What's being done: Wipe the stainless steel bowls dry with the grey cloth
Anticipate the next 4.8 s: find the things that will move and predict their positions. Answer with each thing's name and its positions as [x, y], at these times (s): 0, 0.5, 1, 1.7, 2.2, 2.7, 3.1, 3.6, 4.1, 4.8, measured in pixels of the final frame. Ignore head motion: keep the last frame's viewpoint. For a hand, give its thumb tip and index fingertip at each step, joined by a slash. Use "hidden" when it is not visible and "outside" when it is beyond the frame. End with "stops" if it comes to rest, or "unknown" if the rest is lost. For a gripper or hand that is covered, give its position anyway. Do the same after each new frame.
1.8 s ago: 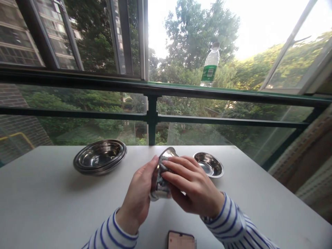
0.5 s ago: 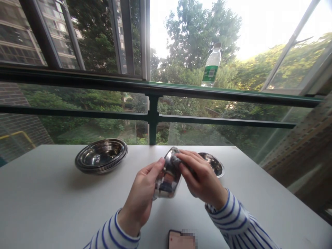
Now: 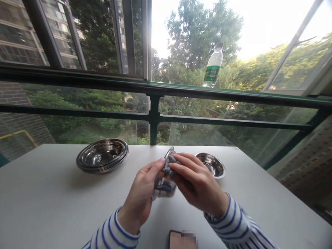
grey cloth: [171, 165] [169, 170] [173, 167] [181, 166] [176, 167] [174, 166] [172, 166] [176, 162] [178, 161] [172, 163]
left hand: [166, 160]/[173, 161] [165, 160]/[172, 157] [168, 161]/[173, 165] [170, 162]/[175, 168] [169, 162]/[174, 166] [169, 162]/[174, 168] [166, 160]/[172, 163] [161, 158]/[166, 157] [158, 157]/[162, 154] [166, 160]/[169, 159]
right hand: [177, 178]/[168, 166] [175, 186]/[164, 176] [179, 179]/[169, 169] [183, 167]/[175, 156] [181, 173]/[172, 161] [180, 174]/[172, 162] [178, 176]/[168, 164] [178, 173]/[169, 161] [179, 171]/[171, 159] [176, 178]/[167, 167]

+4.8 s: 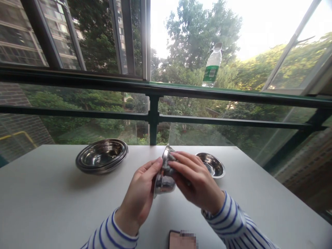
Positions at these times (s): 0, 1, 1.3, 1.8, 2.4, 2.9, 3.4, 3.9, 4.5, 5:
grey cloth: [171, 163] [182, 164] [172, 166] [172, 166] [171, 170] [171, 170] [172, 170] [172, 169] [167, 173] [166, 175]
left hand: [165, 160]/[169, 159] [168, 161]/[175, 165] [167, 162]/[173, 164] [168, 163]/[174, 166] [167, 161]/[173, 160] [167, 162]/[174, 161] [170, 163]/[175, 161] [169, 163]/[175, 160] [163, 160]/[166, 162] [158, 157]/[161, 158]
right hand: [175, 178]/[167, 167] [182, 167]/[175, 158] [179, 179]/[170, 168] [178, 176]/[170, 163] [176, 182]/[166, 169] [177, 181]/[168, 169] [177, 181]/[167, 170] [177, 181]/[167, 169] [168, 199]/[154, 189] [166, 200]/[154, 192]

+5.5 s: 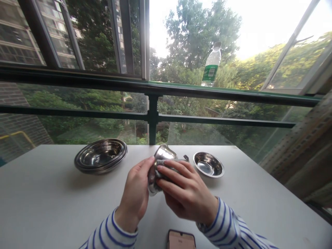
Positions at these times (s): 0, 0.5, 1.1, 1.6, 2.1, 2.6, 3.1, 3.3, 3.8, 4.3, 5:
grey cloth: [165, 172] [179, 165] [169, 167] [171, 166] [172, 166] [171, 166] [166, 175] [168, 169] [165, 175] stops
left hand: [157, 156]/[162, 159] [158, 157]/[166, 158] [161, 158]/[169, 159] [164, 160]/[172, 165] [165, 160]/[171, 166] [162, 159]/[169, 162] [161, 159]/[166, 163] [160, 158]/[167, 161] [162, 157]/[170, 160] [163, 158]/[171, 159] [164, 160]/[171, 164]
right hand: [167, 194]/[157, 183] [180, 169]/[173, 158] [176, 182]/[165, 173] [177, 180]/[168, 170] [177, 177]/[169, 167] [174, 183]/[165, 173] [168, 201]/[155, 193] [173, 184]/[163, 173] [172, 196]/[159, 187] [174, 189]/[163, 179] [173, 196]/[161, 186]

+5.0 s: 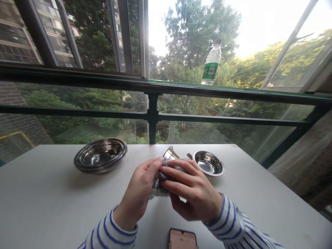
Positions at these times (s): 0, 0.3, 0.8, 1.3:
grey cloth: [167, 172] [179, 164] [180, 163] [172, 163]
right hand: [174, 195]/[161, 185] [183, 173]/[174, 163] [182, 169]/[175, 160] [179, 173]/[171, 161]

